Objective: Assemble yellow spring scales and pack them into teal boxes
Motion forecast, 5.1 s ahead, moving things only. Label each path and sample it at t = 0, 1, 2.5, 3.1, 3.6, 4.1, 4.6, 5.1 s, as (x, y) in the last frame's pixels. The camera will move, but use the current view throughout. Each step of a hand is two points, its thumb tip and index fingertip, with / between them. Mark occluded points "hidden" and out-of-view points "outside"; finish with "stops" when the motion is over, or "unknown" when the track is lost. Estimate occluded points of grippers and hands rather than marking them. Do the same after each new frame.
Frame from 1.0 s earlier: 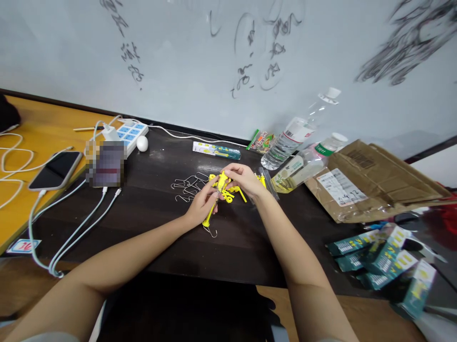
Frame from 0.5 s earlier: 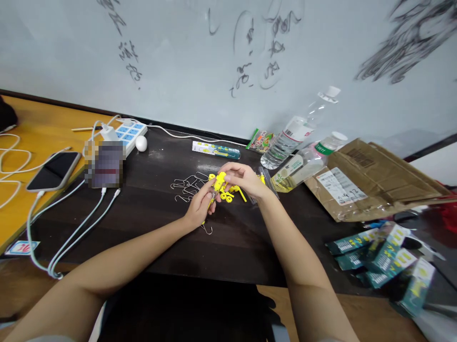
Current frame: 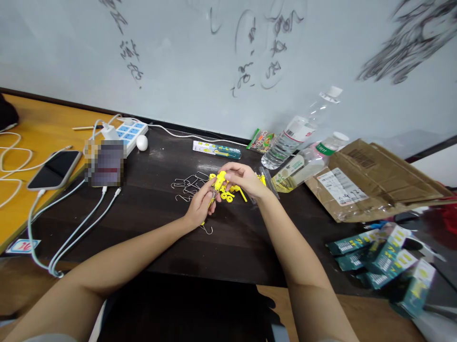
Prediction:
yellow spring scale: (212, 198) (206, 197) (213, 211) stops
left hand: (212, 192)/(216, 177) (211, 184)/(212, 178) (223, 202)/(230, 196) (224, 203)/(229, 195) (223, 202)/(228, 194) (222, 201)/(230, 194) (224, 200)/(231, 196) (226, 202)/(229, 197)
right hand: (225, 177)/(221, 173) (238, 183)/(237, 182) (237, 198)/(235, 195) (241, 198)/(236, 192) (240, 200)/(235, 193) (239, 199)/(234, 193) (235, 198)/(228, 193) (232, 198)/(234, 196)

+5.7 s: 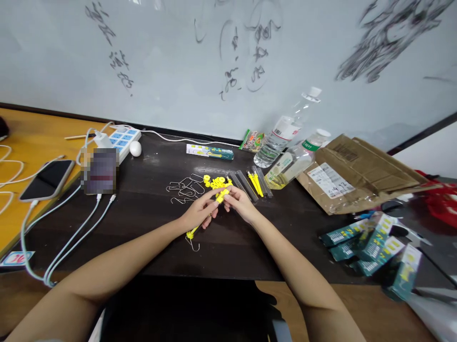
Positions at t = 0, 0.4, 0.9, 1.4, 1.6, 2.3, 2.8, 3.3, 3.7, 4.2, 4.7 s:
yellow spring scale: (207, 214) (208, 213) (209, 217) (203, 207) (201, 205) (196, 201) (199, 203) (203, 212) (201, 213) (200, 217) (200, 218)
left hand: (218, 203)/(222, 188) (219, 203)/(223, 190) (219, 208)/(225, 193) (208, 194)/(209, 180) (207, 192)/(207, 182) (198, 184)/(199, 183) (206, 189)/(207, 183) (215, 197)/(215, 193) (217, 199)/(216, 199) stops
right hand: (223, 197)/(225, 198) (229, 190)/(222, 194) (202, 185)/(202, 183) (194, 178)/(195, 178) (193, 179)/(194, 178) (194, 178)/(193, 178) (223, 196)/(225, 195) (222, 194)/(220, 197) (221, 196)/(221, 199) (219, 199)/(219, 203) (224, 202)/(218, 203)

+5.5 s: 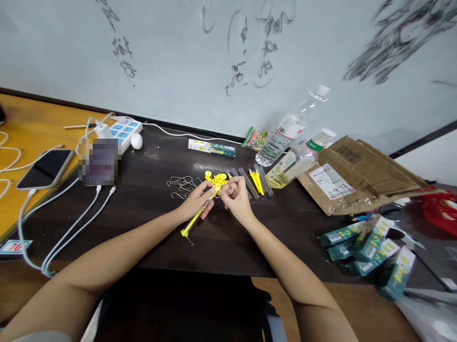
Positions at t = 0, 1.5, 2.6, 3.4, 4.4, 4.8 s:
yellow spring scale: (202, 209) (202, 212) (207, 207) (207, 206) (205, 214) (217, 200)
metal wire loop handle: (230, 190) hidden (233, 190) (234, 189) (240, 177) (243, 172)
left hand: (217, 189)/(215, 191) (214, 189)/(203, 207) (222, 201)/(219, 199) (221, 199)/(219, 204) (220, 194)/(222, 212) (217, 195)/(232, 207)
right hand: (220, 191)/(229, 186) (219, 191)/(222, 202) (224, 193)/(221, 192) (223, 192)/(221, 191) (225, 191)/(216, 192) (238, 180)/(226, 178)

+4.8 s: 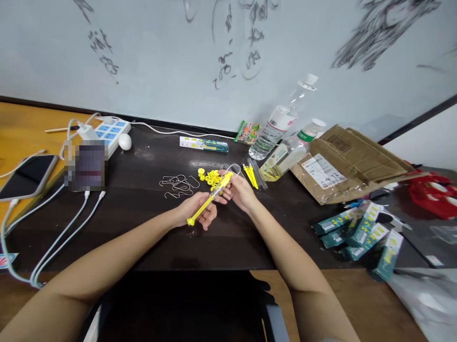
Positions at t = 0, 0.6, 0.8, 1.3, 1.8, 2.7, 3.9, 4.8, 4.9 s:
yellow spring scale: (210, 199) (217, 193) (216, 191) (225, 186) (224, 184) (221, 179) (238, 183) (211, 201) (208, 200)
metal wire loop handle: (234, 168) (226, 163) (225, 163) (237, 156) (233, 161) (224, 170) (246, 174) (216, 190) (213, 190)
left hand: (210, 193)/(226, 204) (217, 198)/(224, 199) (215, 195)/(225, 198) (220, 206)/(227, 208) (219, 203)/(227, 207) (217, 200)/(222, 196) (214, 218)/(220, 215) (217, 199)/(219, 192) (215, 195)/(217, 189)
right hand: (230, 177)/(218, 175) (227, 176)/(220, 170) (221, 182)/(214, 180) (230, 175)/(228, 166) (226, 178)/(223, 174) (222, 180)/(218, 187) (254, 162)/(246, 160) (221, 182)/(212, 182) (217, 186)/(211, 184)

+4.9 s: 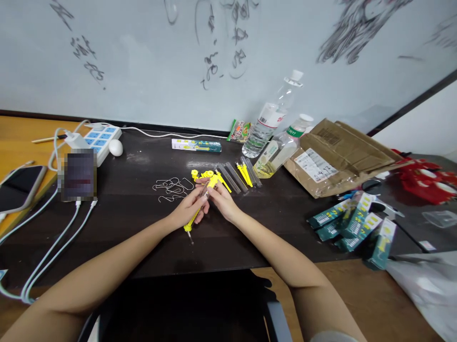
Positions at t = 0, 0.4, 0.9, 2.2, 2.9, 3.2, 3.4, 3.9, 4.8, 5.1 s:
yellow spring scale: (201, 202) (193, 195) (195, 198) (204, 190) (236, 182) (237, 183) (231, 184) (233, 185) (223, 186) (225, 185)
metal wire loop handle: (206, 192) (197, 183) (200, 187) hidden (244, 173) (245, 173) (237, 175) (238, 174) (228, 176) (230, 175)
left hand: (208, 197)/(211, 191) (198, 185)/(201, 185) (200, 188)/(201, 179) (207, 201)/(208, 181) (215, 212)/(216, 191) (216, 216)/(216, 187) (215, 215)/(215, 185) (217, 220)/(218, 190) (213, 205)/(218, 192) (213, 202)/(219, 194)
right hand: (209, 188)/(204, 185) (237, 169)/(235, 168) (228, 181)/(228, 178) (210, 185)/(207, 184) (260, 155)/(247, 161) (259, 155)/(243, 162) (252, 157)/(237, 164) (249, 158)/(235, 165) (234, 166)/(221, 169) (236, 164)/(222, 167)

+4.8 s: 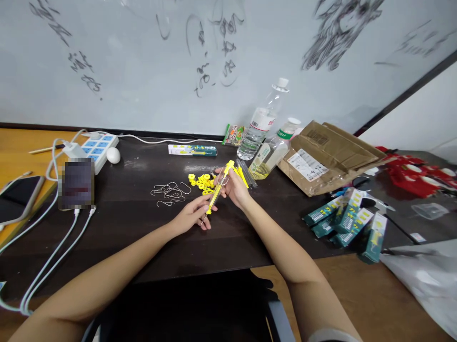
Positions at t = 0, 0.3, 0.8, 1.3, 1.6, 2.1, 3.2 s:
yellow spring scale: (219, 187) (221, 186) (211, 186) (220, 194) (213, 182) (203, 180) (184, 173)
metal wire loop handle: (224, 178) (225, 177) (214, 180) (229, 188) (219, 175) (206, 172) (182, 164)
teal and white box: (350, 211) (350, 211) (350, 211) (350, 211) (362, 210) (251, 227) (231, 225)
left hand: (211, 206)/(215, 194) (210, 203)/(216, 195) (209, 201)/(213, 199) (210, 205)/(212, 204) (206, 198)/(206, 197) (206, 203)/(200, 201) (196, 191)/(191, 193)
right hand: (229, 168)/(217, 171) (231, 166)/(218, 169) (233, 164)/(229, 158) (338, 197)/(358, 194) (346, 204)/(365, 203) (264, 237)/(257, 217) (201, 206)/(194, 205)

